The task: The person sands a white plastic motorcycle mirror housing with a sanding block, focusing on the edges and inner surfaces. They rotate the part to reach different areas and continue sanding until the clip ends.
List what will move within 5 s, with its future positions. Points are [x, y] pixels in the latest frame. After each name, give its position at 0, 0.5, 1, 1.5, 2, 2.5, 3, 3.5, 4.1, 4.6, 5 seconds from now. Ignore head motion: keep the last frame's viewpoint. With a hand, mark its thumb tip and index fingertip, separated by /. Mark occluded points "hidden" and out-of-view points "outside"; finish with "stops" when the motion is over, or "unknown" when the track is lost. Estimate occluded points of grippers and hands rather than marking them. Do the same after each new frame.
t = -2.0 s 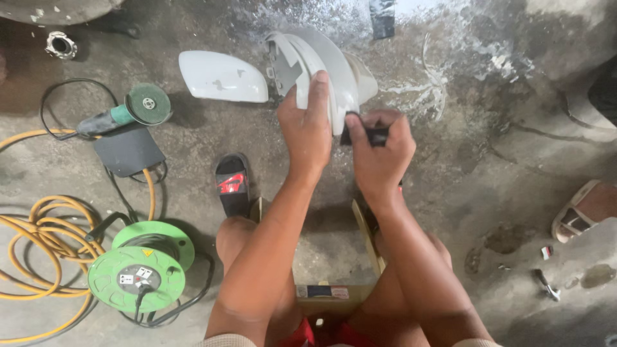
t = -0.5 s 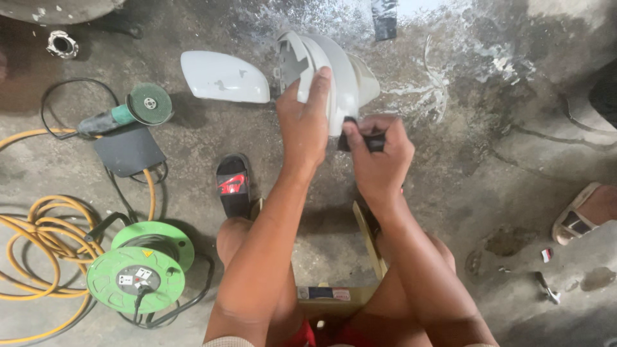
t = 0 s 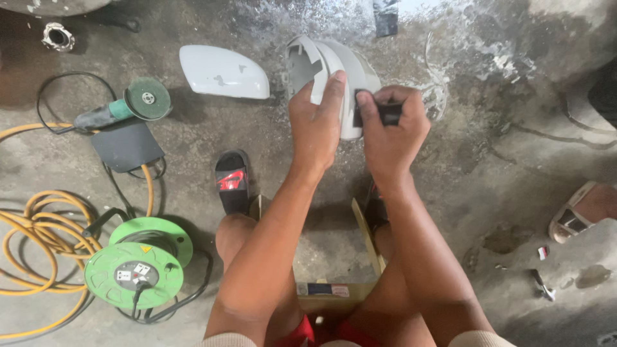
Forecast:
white plastic mirror housing: [333, 79] [326, 77] [335, 82] [351, 86] [335, 72] [332, 71] [330, 71] [329, 74] [326, 74] [333, 77] [333, 78]
black folded sandpaper pad: [379, 114] [355, 139] [381, 115] [421, 81] [385, 119] [379, 128] [375, 127] [376, 128] [364, 137] [376, 119] [369, 135]
left hand: [332, 73]/[340, 71] [316, 71]/[326, 73] [337, 79]/[345, 76] [340, 78]/[353, 79] [318, 68]/[331, 63] [332, 70]/[340, 67] [330, 69]/[339, 72] [328, 70]/[338, 67] [321, 71]/[331, 69] [327, 69]/[335, 66] [321, 72]/[329, 68]
right hand: [356, 106]/[375, 108] [344, 112]/[364, 112] [360, 105]/[377, 107] [413, 54]/[425, 68] [366, 110]/[389, 103] [365, 118]/[370, 112] [359, 117]/[365, 114] stops

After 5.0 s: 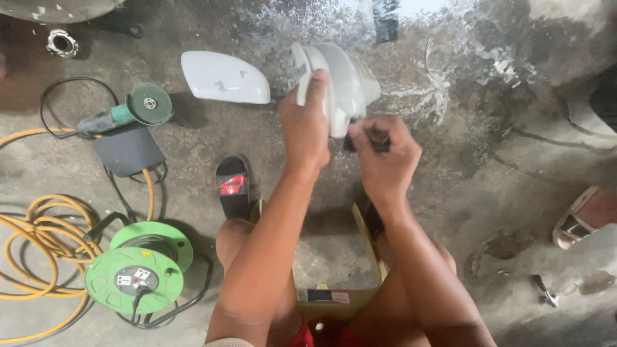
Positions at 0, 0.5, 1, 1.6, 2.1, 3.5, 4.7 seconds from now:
white plastic mirror housing: [334, 84] [337, 89] [338, 88] [336, 88] [331, 83] [340, 76] [320, 76]
black folded sandpaper pad: [369, 141] [381, 120] [368, 141] [377, 127] [370, 135] [384, 133] [357, 139]
left hand: [321, 78]/[329, 74] [323, 78]/[332, 74] [322, 80]/[334, 82] [337, 80]/[347, 86] [332, 81]/[341, 81] [323, 72]/[338, 73] [314, 79]/[330, 82]
right hand: [356, 119]/[366, 116] [361, 113]/[371, 115] [353, 117]/[367, 113] [358, 117]/[372, 117] [351, 120]/[365, 117] [367, 125]/[385, 125] [352, 116]/[365, 125]

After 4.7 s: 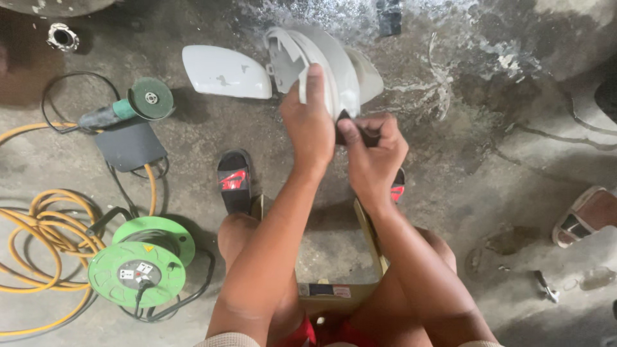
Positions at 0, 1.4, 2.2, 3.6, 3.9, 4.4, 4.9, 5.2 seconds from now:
white plastic mirror housing: [322, 69] [330, 72] [331, 79] [328, 56] [333, 69] [335, 73] [328, 73] [325, 76]
black folded sandpaper pad: [359, 133] [370, 128] [391, 99] [373, 114] [374, 112] [379, 109] [373, 108] [368, 116]
left hand: [316, 72]/[332, 76] [334, 77]/[345, 79] [339, 80]/[350, 79] [329, 66]/[342, 63] [328, 70]/[342, 70] [333, 74]/[343, 69] [333, 74]/[346, 77] [328, 73]/[340, 76]
right hand: [354, 110]/[367, 119] [356, 107]/[370, 114] [376, 95]/[390, 105] [368, 107]/[375, 108] [362, 106]/[377, 114] [365, 103]/[375, 103] [360, 103]/[364, 106] [360, 106]/[366, 110]

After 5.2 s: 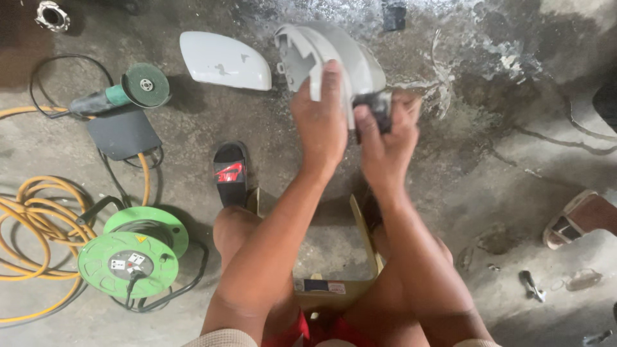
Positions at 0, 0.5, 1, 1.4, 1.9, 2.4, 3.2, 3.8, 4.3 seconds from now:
white plastic mirror housing: [330, 69] [336, 68] [327, 63] [330, 73] [322, 67] [328, 64] [321, 60] [319, 63] [338, 64]
black folded sandpaper pad: [372, 113] [383, 100] [369, 111] [383, 93] [363, 120] [378, 94] [370, 107] [366, 113] [417, 104]
left hand: [333, 67]/[345, 70] [341, 72]/[351, 69] [332, 69]/[342, 68] [339, 71]/[346, 67] [330, 65]/[343, 75] [339, 68]/[351, 74] [337, 68]/[349, 69] [320, 62]/[329, 60] [326, 61]/[339, 54]
right hand: [364, 101]/[370, 107] [364, 96]/[371, 97] [356, 105]/[369, 106] [364, 98]/[373, 103] [353, 109]/[369, 106] [357, 98]/[371, 102] [353, 107]/[364, 108] [347, 109]/[360, 116] [410, 97]/[422, 93]

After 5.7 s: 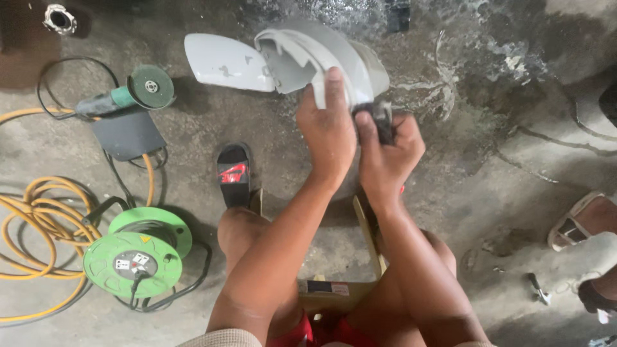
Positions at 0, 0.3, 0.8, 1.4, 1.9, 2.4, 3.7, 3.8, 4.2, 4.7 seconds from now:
white plastic mirror housing: [321, 63] [321, 64] [329, 71] [327, 65] [324, 70] [345, 71] [315, 55] [315, 52] [333, 60] [335, 61]
black folded sandpaper pad: [376, 121] [371, 125] [374, 108] [383, 102] [364, 124] [406, 117] [369, 121] [373, 120] [405, 113] [390, 115]
left hand: [334, 77]/[339, 76] [329, 78]/[331, 70] [333, 75]/[343, 77] [346, 74]/[356, 76] [325, 72]/[337, 76] [333, 67]/[346, 60] [315, 62]/[323, 53] [316, 58]/[330, 54] [323, 52]/[332, 44] [344, 57]/[352, 58]
right hand: [366, 113]/[377, 125] [362, 113]/[375, 129] [360, 110]/[375, 128] [365, 106]/[379, 124] [354, 114]/[368, 129] [392, 112]/[406, 113] [357, 118]/[366, 125] [364, 112]/[373, 112] [388, 103]/[394, 107] [367, 114]/[386, 101]

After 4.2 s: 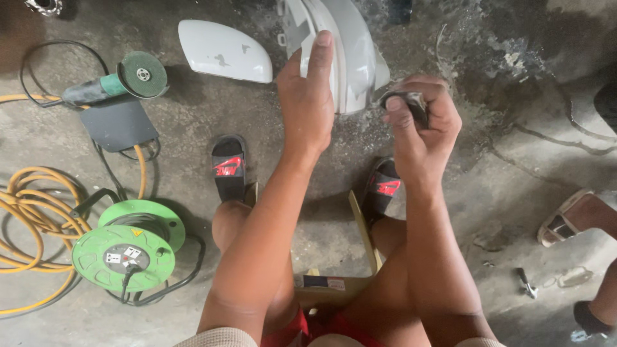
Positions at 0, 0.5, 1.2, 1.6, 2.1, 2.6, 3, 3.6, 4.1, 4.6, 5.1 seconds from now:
black folded sandpaper pad: [407, 107] [391, 109] [373, 112] [373, 116] [381, 111] [373, 109] [384, 98] [389, 101] [383, 112] [383, 118] [381, 107]
left hand: [324, 42]/[333, 34] [345, 47]/[353, 49] [326, 49]/[334, 43] [332, 52]/[342, 51] [341, 55]/[346, 57] [332, 51]/[339, 53] [342, 55]/[346, 55] [354, 60]/[359, 62] [353, 57]/[357, 59] [352, 58]/[356, 66] [347, 59]/[354, 63]
right hand: [390, 97]/[395, 101] [368, 108]/[388, 95] [355, 105]/[368, 112] [360, 102]/[368, 106] [361, 101]/[376, 107] [353, 104]/[368, 108] [364, 98]/[376, 106] [366, 100]/[381, 104] [363, 101]/[377, 105] stops

